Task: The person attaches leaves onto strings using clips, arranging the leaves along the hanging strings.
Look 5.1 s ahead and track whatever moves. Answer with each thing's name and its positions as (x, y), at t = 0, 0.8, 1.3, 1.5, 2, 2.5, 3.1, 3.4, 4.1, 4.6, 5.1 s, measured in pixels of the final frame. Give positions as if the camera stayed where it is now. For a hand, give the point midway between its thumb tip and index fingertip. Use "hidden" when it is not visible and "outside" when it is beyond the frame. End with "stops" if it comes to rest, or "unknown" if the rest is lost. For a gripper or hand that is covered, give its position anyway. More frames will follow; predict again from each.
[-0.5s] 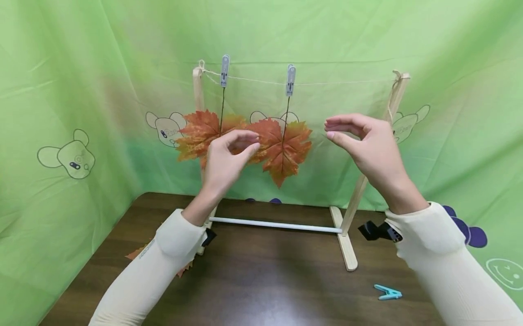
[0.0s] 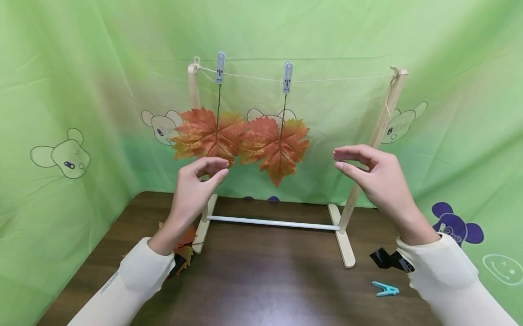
left hand: (242, 166) (215, 195) (210, 215) (207, 220) (205, 229) (207, 238) (212, 240) (216, 241) stops
right hand: (348, 157) (358, 191) (365, 214) (369, 223) (374, 242) (380, 264) (383, 274) (384, 277) (386, 283) (388, 286) (388, 289)

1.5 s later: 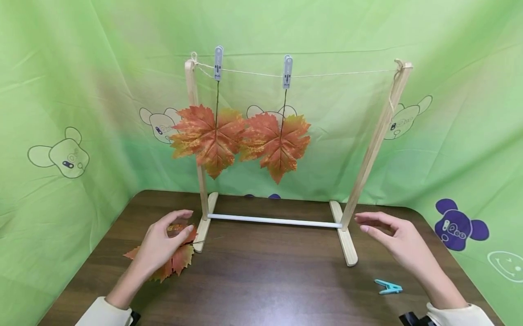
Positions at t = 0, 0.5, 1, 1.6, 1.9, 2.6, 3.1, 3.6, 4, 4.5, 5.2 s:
turquoise clothespin: (389, 287) (389, 287) (389, 287) (389, 287) (389, 287) (389, 287) (386, 285) (385, 283) (383, 278) (383, 274) (378, 262)
left hand: (207, 219) (205, 228) (207, 237) (213, 239) (216, 239) (216, 241) (216, 241) (217, 241) (218, 239) (218, 238) (224, 232)
right hand: (371, 221) (377, 240) (383, 262) (386, 272) (387, 275) (389, 281) (391, 284) (391, 287) (391, 281) (390, 276) (385, 262)

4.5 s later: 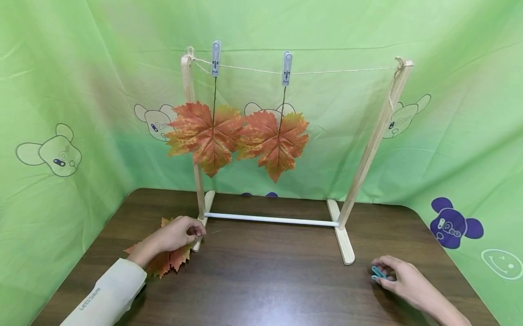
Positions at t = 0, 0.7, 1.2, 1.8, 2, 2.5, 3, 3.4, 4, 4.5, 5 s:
orange maple leaf: (168, 255) (177, 255) (192, 251) (214, 243) (222, 239) (245, 230) (266, 219) (283, 214) (305, 204) (321, 189) (331, 175)
turquoise clothespin: (381, 273) (375, 261) (371, 246) (370, 236) (369, 230) (365, 217) (362, 203) (361, 194) (363, 179) (364, 170) (366, 161)
left hand: (215, 238) (221, 231) (239, 227) (257, 216) (265, 213) (286, 203) (301, 188) (313, 182) (335, 165) (348, 149) (357, 134)
right hand: (387, 275) (382, 261) (379, 246) (379, 234) (378, 229) (375, 217) (372, 202) (371, 193) (373, 177) (376, 166) (377, 157)

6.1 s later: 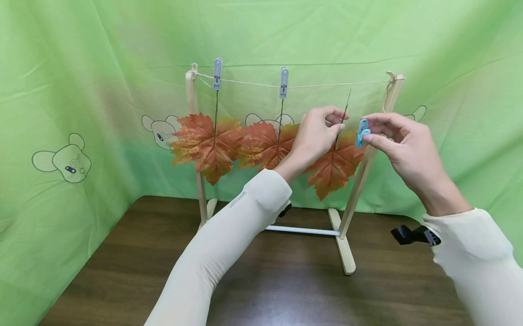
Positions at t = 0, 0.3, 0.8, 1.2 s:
turquoise clothespin: (363, 133) (360, 118) (357, 96) (356, 85)
right hand: (375, 129) (374, 116) (372, 91) (372, 80)

